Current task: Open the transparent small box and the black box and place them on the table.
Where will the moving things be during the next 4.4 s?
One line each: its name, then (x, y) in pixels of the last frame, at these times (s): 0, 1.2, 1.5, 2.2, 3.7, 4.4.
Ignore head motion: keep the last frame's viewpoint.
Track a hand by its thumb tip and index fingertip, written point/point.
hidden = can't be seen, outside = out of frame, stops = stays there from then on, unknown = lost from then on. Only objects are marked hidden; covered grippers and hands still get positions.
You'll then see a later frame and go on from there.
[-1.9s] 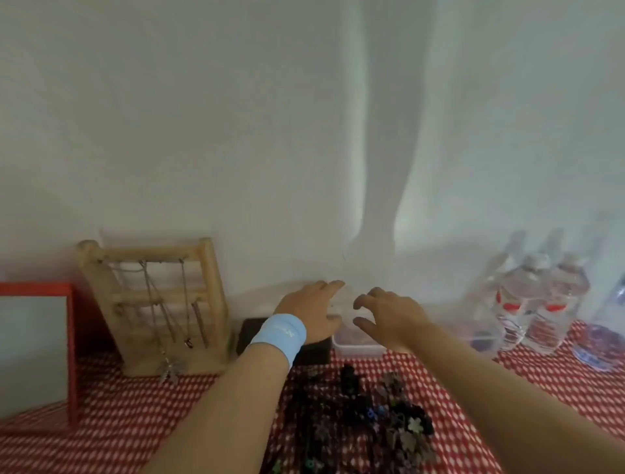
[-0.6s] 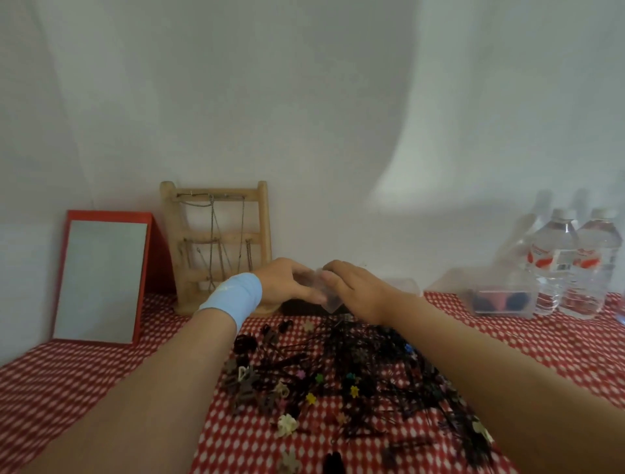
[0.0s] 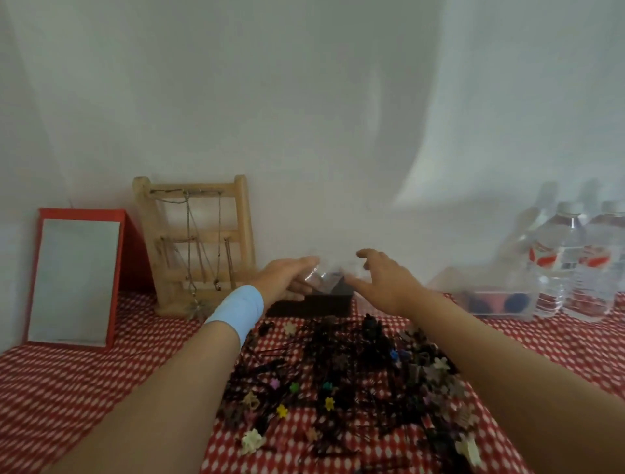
small round transparent box: (323, 278) (203, 318) hidden hidden (202, 329) (202, 329)
black hinged plastic box: (311, 303) (311, 303) (311, 303) (298, 297) (310, 290) (311, 300)
left hand: (316, 261)/(315, 275) (216, 326)/(203, 317) (236, 326)/(250, 327) (269, 294)/(280, 282) (303, 286)/(309, 280) (305, 290)/(308, 277)
right hand: (345, 274)/(357, 253) (244, 329)/(239, 330) (256, 332)/(253, 334) (322, 303)/(314, 290) (350, 263)/(342, 256) (340, 292)/(330, 271)

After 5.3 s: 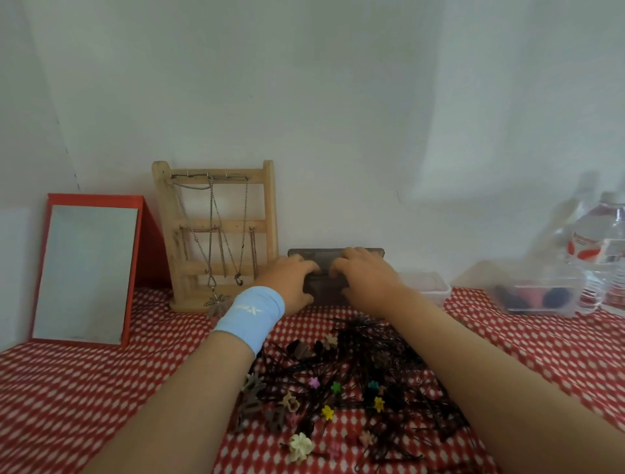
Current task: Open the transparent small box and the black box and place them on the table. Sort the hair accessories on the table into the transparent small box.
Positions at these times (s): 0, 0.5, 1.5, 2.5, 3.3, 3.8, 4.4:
black hinged plastic box: (334, 284) (336, 290) (337, 300) stops
large black claw clip: hidden hidden hidden (248, 349) (248, 349) (248, 349) (283, 302)
tiny black claw clip: hidden hidden hidden (296, 343) (267, 322) (250, 309) (256, 281)
left hand: (313, 294)/(319, 271) (322, 279)/(309, 294) (321, 289)/(326, 274) (305, 290)/(308, 289) (304, 344)/(306, 338) (251, 309)/(256, 306) (259, 285)/(269, 274)
right hand: (343, 285)/(332, 270) (361, 274)/(343, 266) (348, 289)/(347, 282) (324, 281)/(321, 287) (308, 361)/(300, 360) (270, 324)/(266, 317) (290, 302)/(277, 303)

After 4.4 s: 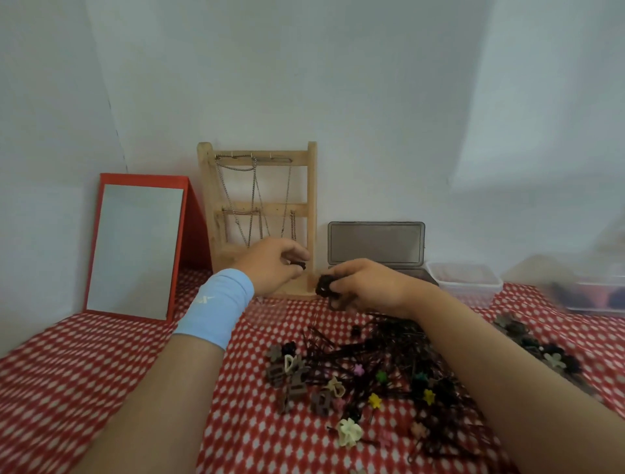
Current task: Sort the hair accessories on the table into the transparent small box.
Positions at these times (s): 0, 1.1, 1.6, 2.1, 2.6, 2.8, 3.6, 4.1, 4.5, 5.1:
small round transparent box: (264, 313) hidden (326, 311) (330, 319) stops
tiny black claw clip: (299, 265) hidden hidden (326, 317) stops
small yellow flower clip: (375, 401) (375, 401) (375, 401) (375, 401) (375, 401) (375, 401) (375, 401) (375, 401) (378, 404) (333, 297)
tan openwork hair clip: (336, 387) (336, 387) (336, 387) (336, 387) (334, 388) (332, 386) hidden hidden hidden (310, 350)
left hand: (301, 268)/(311, 258) (286, 303)/(280, 283) (345, 330)/(324, 275) (330, 317)/(328, 317) (350, 378)/(348, 373) (345, 380)/(342, 378) (353, 359)/(361, 353) (350, 398)/(344, 393) (383, 402)/(390, 391) (335, 298)/(335, 296)
right hand: (333, 287)/(319, 288) (347, 317)/(324, 317) (359, 299)/(344, 304) (340, 290)/(325, 278) (356, 375)/(352, 367) (356, 377)/(354, 370) (353, 328)/(355, 328) (378, 376)/(379, 367) (370, 311)/(373, 315) (372, 350)/(373, 340)

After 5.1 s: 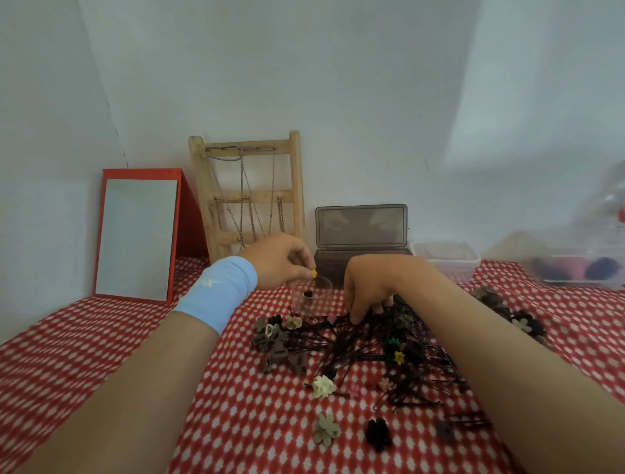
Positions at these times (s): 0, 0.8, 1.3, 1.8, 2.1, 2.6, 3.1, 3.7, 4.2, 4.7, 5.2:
small yellow flower clip: (313, 274) (322, 306) stops
small black claw clip: hidden (322, 266) (293, 249) (286, 265) (283, 246) (332, 232) hidden hidden hidden hidden hidden
white loop hair clip: (270, 330) (270, 330) (270, 330) (270, 330) (270, 330) (270, 330) (270, 330) (268, 331) (261, 317) (287, 247) hidden
round black hair clip: (274, 321) (274, 321) (274, 321) (274, 321) (274, 321) (274, 321) (276, 322) (277, 324) (289, 322) (331, 247) hidden
left hand: (314, 274)/(314, 271) (321, 275)/(326, 261) (295, 256)/(304, 242) (291, 274)/(296, 269) (289, 251)/(289, 243) (338, 240)/(339, 232) (275, 328)/(272, 323) (262, 321)/(270, 324) (263, 320)/(255, 315) (292, 250)/(297, 242) (322, 243)/(337, 223)
right hand: (351, 321)/(353, 312) (324, 262)/(336, 279) (312, 278)/(312, 278) (296, 288)/(315, 282) (308, 261)/(315, 262) (358, 235)/(350, 235) (297, 324)/(280, 311) (283, 325)/(265, 319) (284, 329)/(275, 314) (326, 258)/(321, 241) (357, 247)/(341, 232)

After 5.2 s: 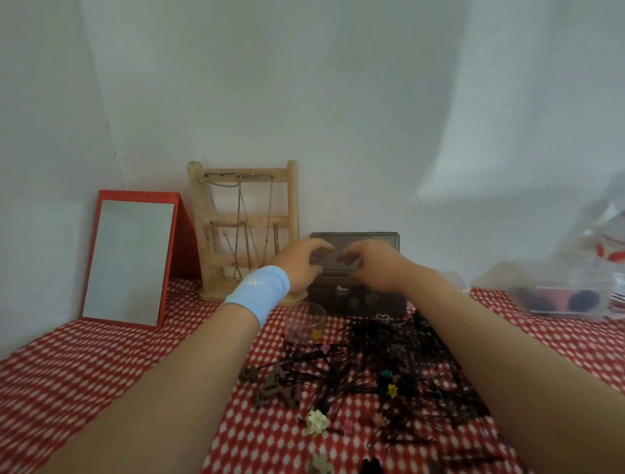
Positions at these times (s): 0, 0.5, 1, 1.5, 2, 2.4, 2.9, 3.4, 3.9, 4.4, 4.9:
taupe rectangular claw clip: (269, 392) (269, 392) (269, 392) (273, 386) (296, 330) (331, 289) hidden hidden hidden hidden hidden
brown openwork claw clip: (291, 395) (291, 395) (291, 395) (290, 388) (316, 325) (350, 295) hidden hidden hidden hidden hidden
cream flower hair clip: (316, 422) (316, 422) (316, 422) (316, 422) (316, 422) (316, 422) (316, 422) (316, 422) (306, 419) (319, 425) (338, 340)
gray-green flower hair clip: (319, 464) (319, 464) (319, 464) (319, 464) (319, 464) (319, 464) (319, 464) (319, 464) (319, 464) outside hidden
black flower hair clip: (370, 467) (370, 467) (370, 467) (370, 467) (370, 467) (370, 467) (370, 467) (370, 467) (370, 467) (363, 439) (371, 306)
left hand: (317, 271)/(332, 251) (263, 369)/(262, 363) (257, 353)/(260, 346) (270, 395)/(276, 380) (291, 330)/(300, 326) (323, 290)/(330, 285) (343, 272)/(351, 257) (343, 339)/(351, 337) (325, 421)/(327, 415) (333, 445)/(349, 433) (355, 345)/(363, 343)
right hand: (351, 275)/(336, 259) (280, 371)/(259, 364) (289, 355)/(274, 352) (290, 395)/(283, 380) (325, 318)/(309, 329) (361, 283)/(350, 285) (371, 266)/(351, 255) (363, 342)/(354, 341) (338, 420)/(331, 409) (359, 456)/(355, 437) (377, 307)/(362, 301)

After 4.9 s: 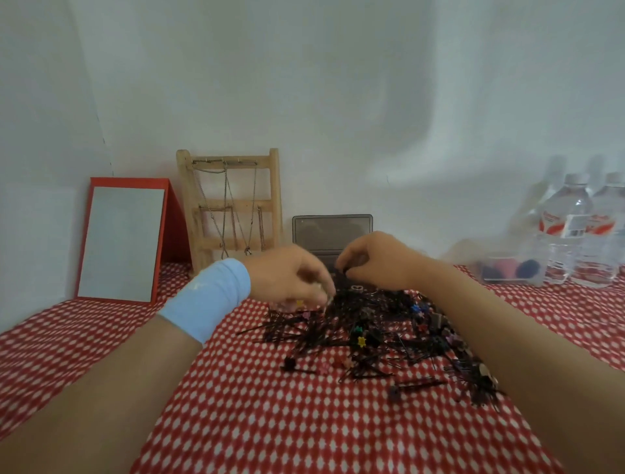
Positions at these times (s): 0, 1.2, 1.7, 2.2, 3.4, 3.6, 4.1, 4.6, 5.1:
chunky black claw clip: hidden hidden hidden (395, 284) (368, 246) (357, 243) (351, 248) (345, 252) (340, 257)
left hand: (328, 298)/(335, 296) (358, 298)/(364, 295) (363, 312)/(368, 298) (360, 275)/(366, 274) (343, 250)/(356, 239) (351, 237)/(361, 232) (346, 247)/(350, 237) (393, 286)/(400, 284) (405, 311)/(402, 304)
right hand: (349, 272)/(336, 267) (363, 283)/(353, 285) (365, 283)/(364, 269) (404, 259)/(401, 261) (375, 242)/(377, 247) (360, 238)/(363, 238) (372, 244)/(360, 236) (391, 282)/(383, 280) (407, 277)/(386, 280)

